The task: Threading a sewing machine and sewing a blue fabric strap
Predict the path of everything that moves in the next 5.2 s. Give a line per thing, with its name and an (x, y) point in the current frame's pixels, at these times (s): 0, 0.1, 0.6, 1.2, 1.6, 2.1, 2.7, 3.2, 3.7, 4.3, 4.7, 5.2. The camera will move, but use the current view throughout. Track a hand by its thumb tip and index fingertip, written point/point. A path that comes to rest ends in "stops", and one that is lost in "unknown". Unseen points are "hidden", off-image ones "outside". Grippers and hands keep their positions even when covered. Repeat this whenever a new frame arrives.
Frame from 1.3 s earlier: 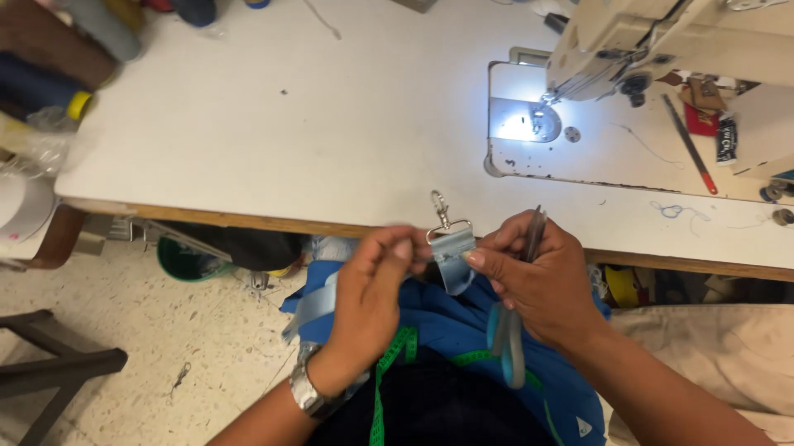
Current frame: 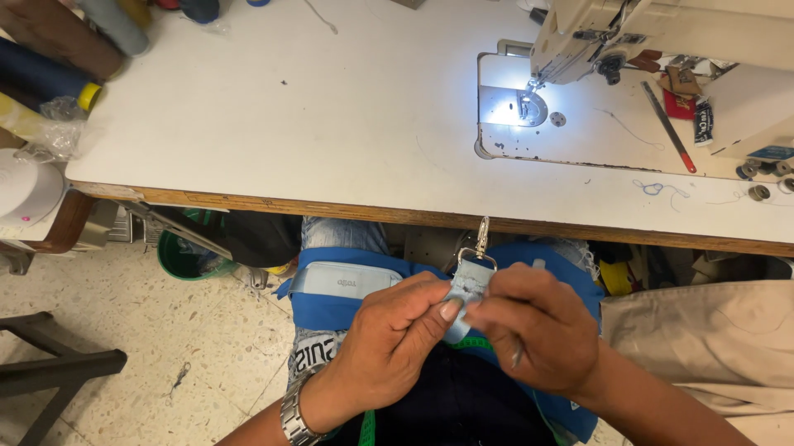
light blue strap with metal swivel clasp: (469, 285) (468, 284) (467, 276) (450, 266) (461, 271) (475, 281) (471, 291) (473, 285) (475, 312) (448, 283) (459, 286) (463, 288)
scissors with blue and gray handles: (527, 316) (530, 321) (521, 313) (519, 345) (536, 301) (527, 299) (516, 303) (554, 322) (594, 283) (583, 291) (544, 323) (545, 314)
left hand: (455, 306)/(470, 313) (455, 306)/(462, 314) (458, 306)/(460, 292) (434, 278)/(443, 292) (443, 285)/(432, 312) (458, 302)/(475, 300) (454, 312)/(465, 312) (460, 303)/(473, 305) (455, 312)/(470, 314) (428, 287)/(448, 286) (459, 308)/(468, 291) (459, 311)/(427, 334)
right hand: (477, 320)/(472, 307) (486, 301)/(485, 280) (477, 296)/(479, 284) (570, 301)/(492, 284) (517, 303)/(513, 292) (485, 303)/(500, 304) (491, 314)/(500, 311) (495, 306)/(494, 268) (550, 273)/(537, 275) (511, 266)/(508, 265) (482, 294)/(480, 270) (486, 308)/(480, 282)

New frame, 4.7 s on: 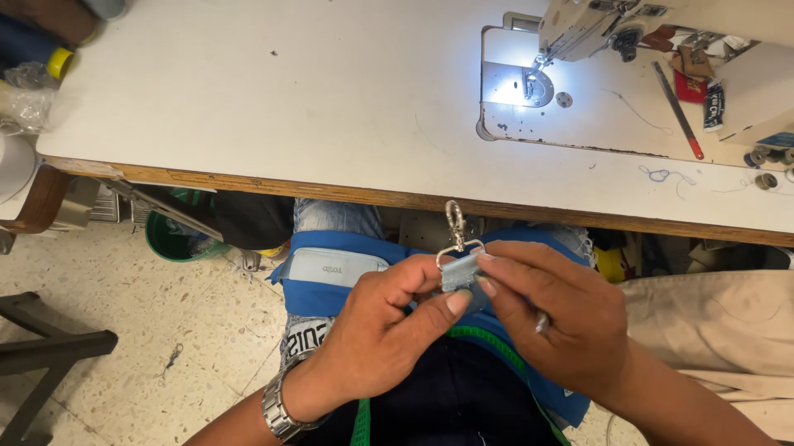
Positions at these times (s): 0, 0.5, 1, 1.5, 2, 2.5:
scissors with blue and gray handles: (550, 316) (551, 307) (542, 346) (534, 307) (529, 314) (533, 324)
left hand: (460, 298)/(469, 281) (459, 301)/(425, 325) (446, 285)/(462, 274) (438, 287)/(456, 271) (418, 268)/(436, 275) (421, 284)/(439, 281)
right hand: (485, 284)/(483, 259) (488, 299)/(483, 272) (484, 325)/(486, 317) (464, 304)/(465, 282) (454, 310)/(456, 282) (469, 321)/(461, 306)

